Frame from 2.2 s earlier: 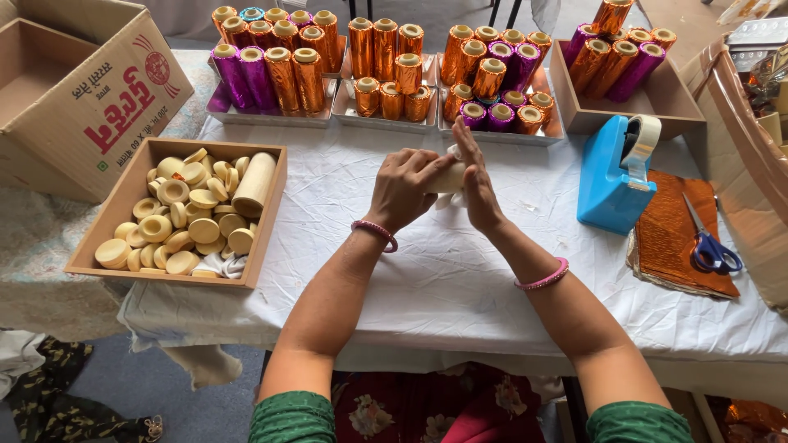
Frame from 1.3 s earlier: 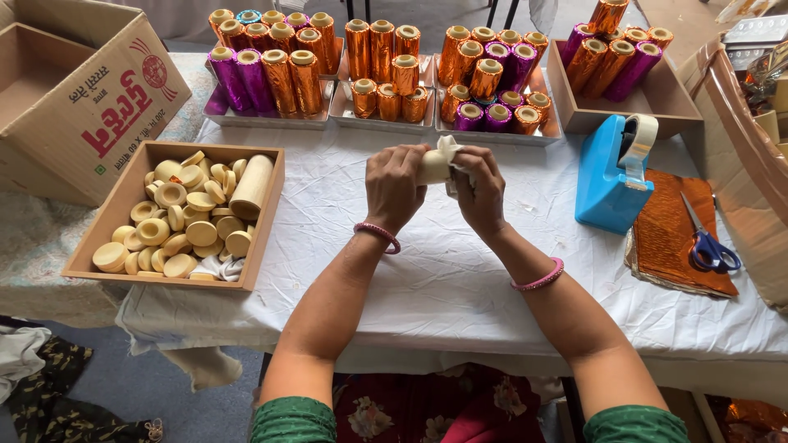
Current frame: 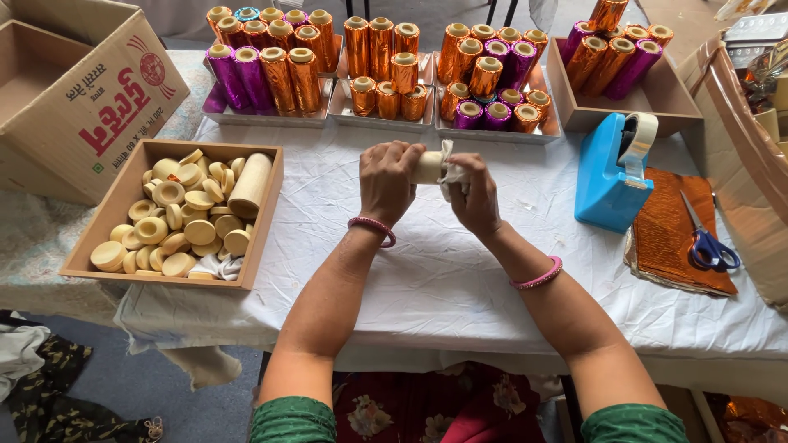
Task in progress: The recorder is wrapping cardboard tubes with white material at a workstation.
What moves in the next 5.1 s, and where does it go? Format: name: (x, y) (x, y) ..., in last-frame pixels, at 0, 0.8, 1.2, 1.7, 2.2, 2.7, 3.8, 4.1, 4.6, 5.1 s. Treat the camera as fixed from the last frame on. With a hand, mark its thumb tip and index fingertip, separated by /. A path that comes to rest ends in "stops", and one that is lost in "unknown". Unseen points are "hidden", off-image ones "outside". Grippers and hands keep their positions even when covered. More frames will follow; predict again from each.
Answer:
plain cream cylindrical tube: (424, 167) (416, 155) (443, 187) (450, 179) (454, 181) (447, 180) (431, 168) (449, 184) (449, 182) (438, 173)
small white cloth: (452, 170) (431, 168) (453, 141) (483, 156) (486, 169) (478, 168) (437, 182) (479, 162) (485, 159) (488, 153)
left hand: (416, 165)/(421, 149) (428, 156)/(409, 145) (441, 160)/(455, 165) (448, 163)/(451, 154) (447, 161)/(454, 157) (447, 163)/(449, 157) (414, 150)/(430, 154) (452, 169)/(458, 167) (444, 161)/(449, 156) (440, 159)/(446, 158)
right hand: (448, 177)/(453, 161) (442, 187)/(442, 174) (466, 173)/(482, 126) (495, 153)/(489, 146) (497, 154)/(491, 151) (486, 154)/(484, 142) (444, 191)/(448, 166) (477, 158)/(479, 137) (488, 150)/(493, 135) (485, 139)/(493, 125)

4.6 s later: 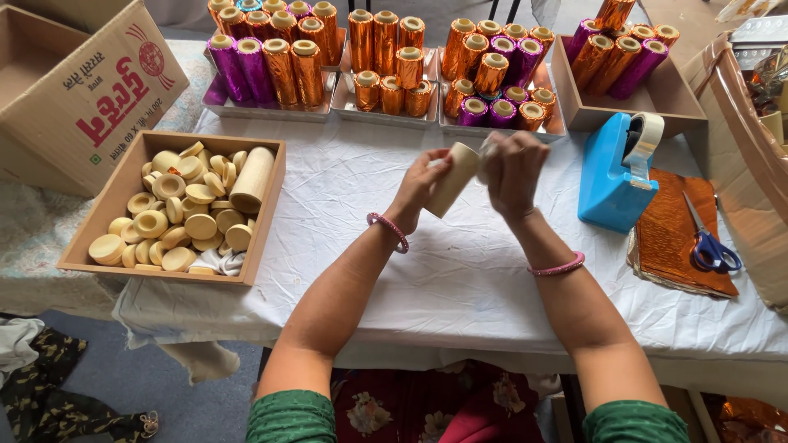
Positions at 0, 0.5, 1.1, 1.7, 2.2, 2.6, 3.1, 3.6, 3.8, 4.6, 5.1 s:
plain cream cylindrical tube: (451, 180) (440, 171) (455, 169) (450, 159) (447, 178) (443, 164) (452, 168) (420, 169) (402, 154) (434, 169) (418, 165)
small white cloth: (488, 158) (491, 151) (419, 148) (460, 168) (442, 155) (460, 168) (424, 154) (438, 161) (445, 164) (468, 135) (437, 158)
left hand: (447, 159)/(451, 154) (442, 156)/(448, 156) (408, 148)/(403, 124) (458, 198)/(472, 177) (435, 166)/(438, 156) (461, 198)/(466, 188) (418, 160)/(420, 150) (410, 146)/(420, 143) (381, 139)/(395, 129) (448, 162)/(437, 139) (436, 172)/(426, 148)
right hand: (490, 148)/(496, 133) (488, 137)/(495, 123) (464, 155)/(444, 162) (472, 159)/(445, 160) (461, 163)/(439, 165) (470, 160)/(445, 167) (471, 155)/(445, 155) (452, 164)/(437, 146) (446, 175)/(451, 157) (454, 168)/(453, 141) (435, 183)/(430, 173)

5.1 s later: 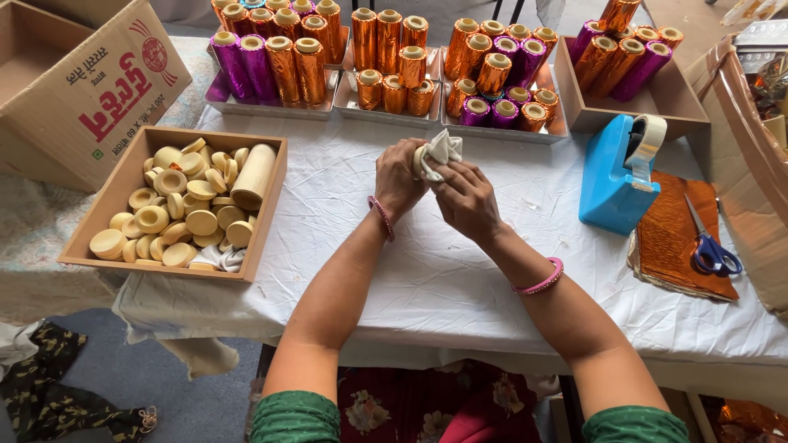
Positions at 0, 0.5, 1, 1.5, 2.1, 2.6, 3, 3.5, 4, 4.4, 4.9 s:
plain cream cylindrical tube: (419, 162) (415, 158) (424, 164) (420, 162) (427, 163) (420, 164) (426, 165) (430, 167) (434, 165) (436, 157) (425, 151)
small white cloth: (438, 155) (434, 160) (444, 153) (441, 155) (447, 153) (440, 159) (437, 165) (453, 151) (453, 151) (456, 152) (447, 163)
left hand: (436, 170)/(426, 145) (440, 170)/(429, 147) (438, 173)/(435, 149) (438, 174)/(432, 147) (439, 169)/(437, 154) (431, 169)/(429, 149) (431, 170)/(430, 151) (431, 172)/(437, 143) (434, 164)/(441, 144) (434, 163)/(442, 129) (429, 143)/(419, 123)
right hand: (435, 180)/(431, 170) (425, 188)/(424, 179) (435, 179)/(435, 170) (430, 184)/(428, 175) (439, 175)/(438, 166) (434, 179)/(433, 170) (424, 190)/(429, 178) (444, 173)/(443, 166) stops

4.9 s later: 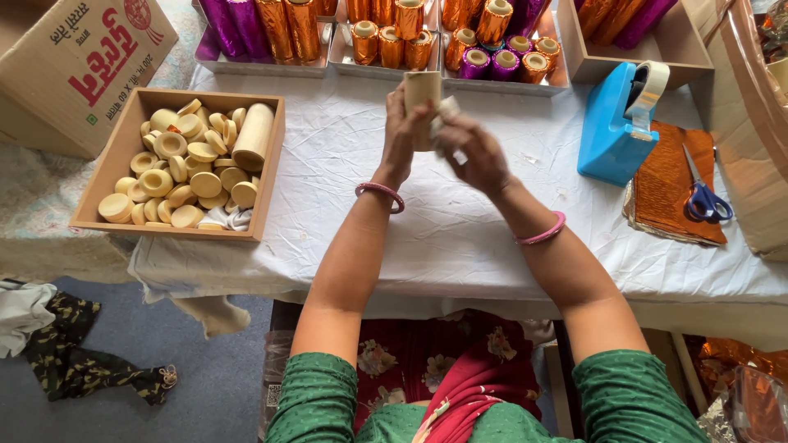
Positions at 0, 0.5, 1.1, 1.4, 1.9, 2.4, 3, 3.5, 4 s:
plain cream cylindrical tube: (422, 110) (428, 108) (417, 111) (438, 126) (440, 131) (435, 122) (432, 115) (441, 121) (431, 106)
small white cloth: (446, 121) (435, 118) (427, 128) (469, 93) (465, 97) (478, 94) (449, 112) (461, 106) (431, 129)
left hand: (426, 100)/(415, 79) (402, 91)/(428, 94) (394, 91)/(421, 88) (427, 98)/(436, 99) (432, 101)/(443, 101) (451, 115)/(439, 92) (440, 126)/(439, 90) (446, 138)/(451, 98) (406, 90)/(429, 87)
right hand: (440, 139)/(446, 127) (433, 148)/(422, 141) (426, 155)/(415, 146) (456, 124)/(451, 110) (461, 126)/(453, 114) (481, 102)/(479, 87) (446, 132)/(442, 125) (465, 114)/(462, 104) (430, 144)/(420, 137)

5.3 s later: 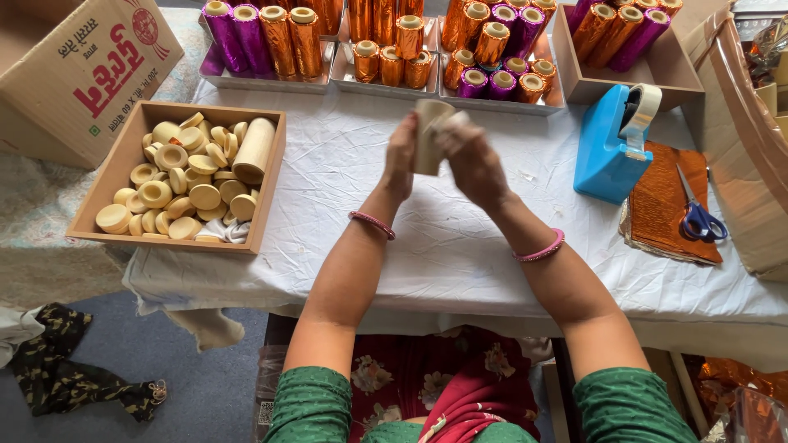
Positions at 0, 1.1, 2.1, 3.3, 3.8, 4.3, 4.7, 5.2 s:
plain cream cylindrical tube: (430, 138) (420, 134) (405, 132) (424, 131) (431, 134) stops
small white cloth: (451, 127) (421, 158) (417, 156) (445, 122) (449, 133) (452, 129) (446, 129) (452, 134)
left hand: (408, 113)/(433, 116) (397, 114)/(420, 112) (382, 111)/(410, 109) (434, 143)/(428, 114) (440, 141)/(436, 119) stops
right hand: (444, 149)/(441, 135) (420, 181)/(409, 175) (423, 176)/(411, 170) (438, 147)/(431, 139) (434, 156)/(428, 151) (444, 148)/(442, 141) (434, 153)/(431, 142) (438, 157)/(435, 150)

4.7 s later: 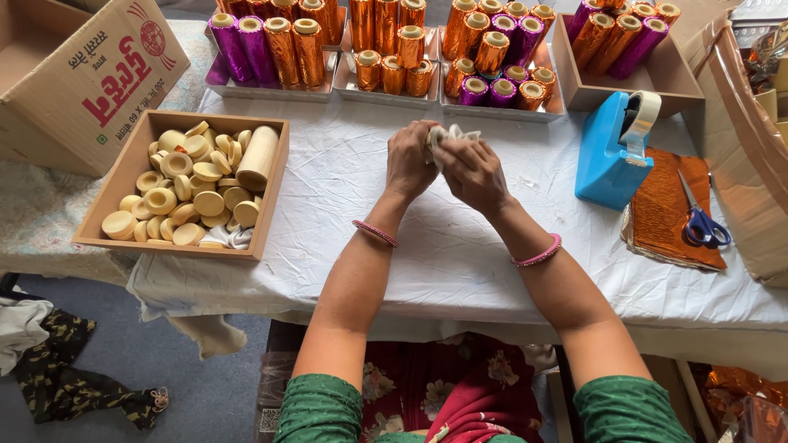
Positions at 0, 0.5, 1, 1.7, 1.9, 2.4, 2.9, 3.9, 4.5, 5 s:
plain cream cylindrical tube: (432, 143) (435, 144) (434, 145) (430, 146) (434, 146) (434, 147) (434, 147) (425, 135) (427, 132) (428, 127)
small white cloth: (449, 138) (455, 142) (459, 143) (449, 142) (451, 144) (457, 142) (460, 142) (458, 140) (433, 143) (429, 141)
left hand: (442, 148)/(437, 127) (443, 150)/(441, 131) (442, 149)/(439, 129) (445, 151)/(437, 129) (442, 152)/(441, 131) (441, 156)/(442, 132) (438, 157)/(442, 131) (437, 149)/(423, 111) (400, 120)/(424, 113) (406, 117)/(431, 114)
right hand: (438, 161)/(434, 150) (442, 165)/(439, 158) (446, 165)/(444, 161) (437, 165)/(436, 156) (438, 170)/(437, 165) (443, 164)/(443, 159) (449, 163)/(446, 157) (469, 142)/(468, 125) (419, 197)/(412, 172) (418, 205)/(407, 173)

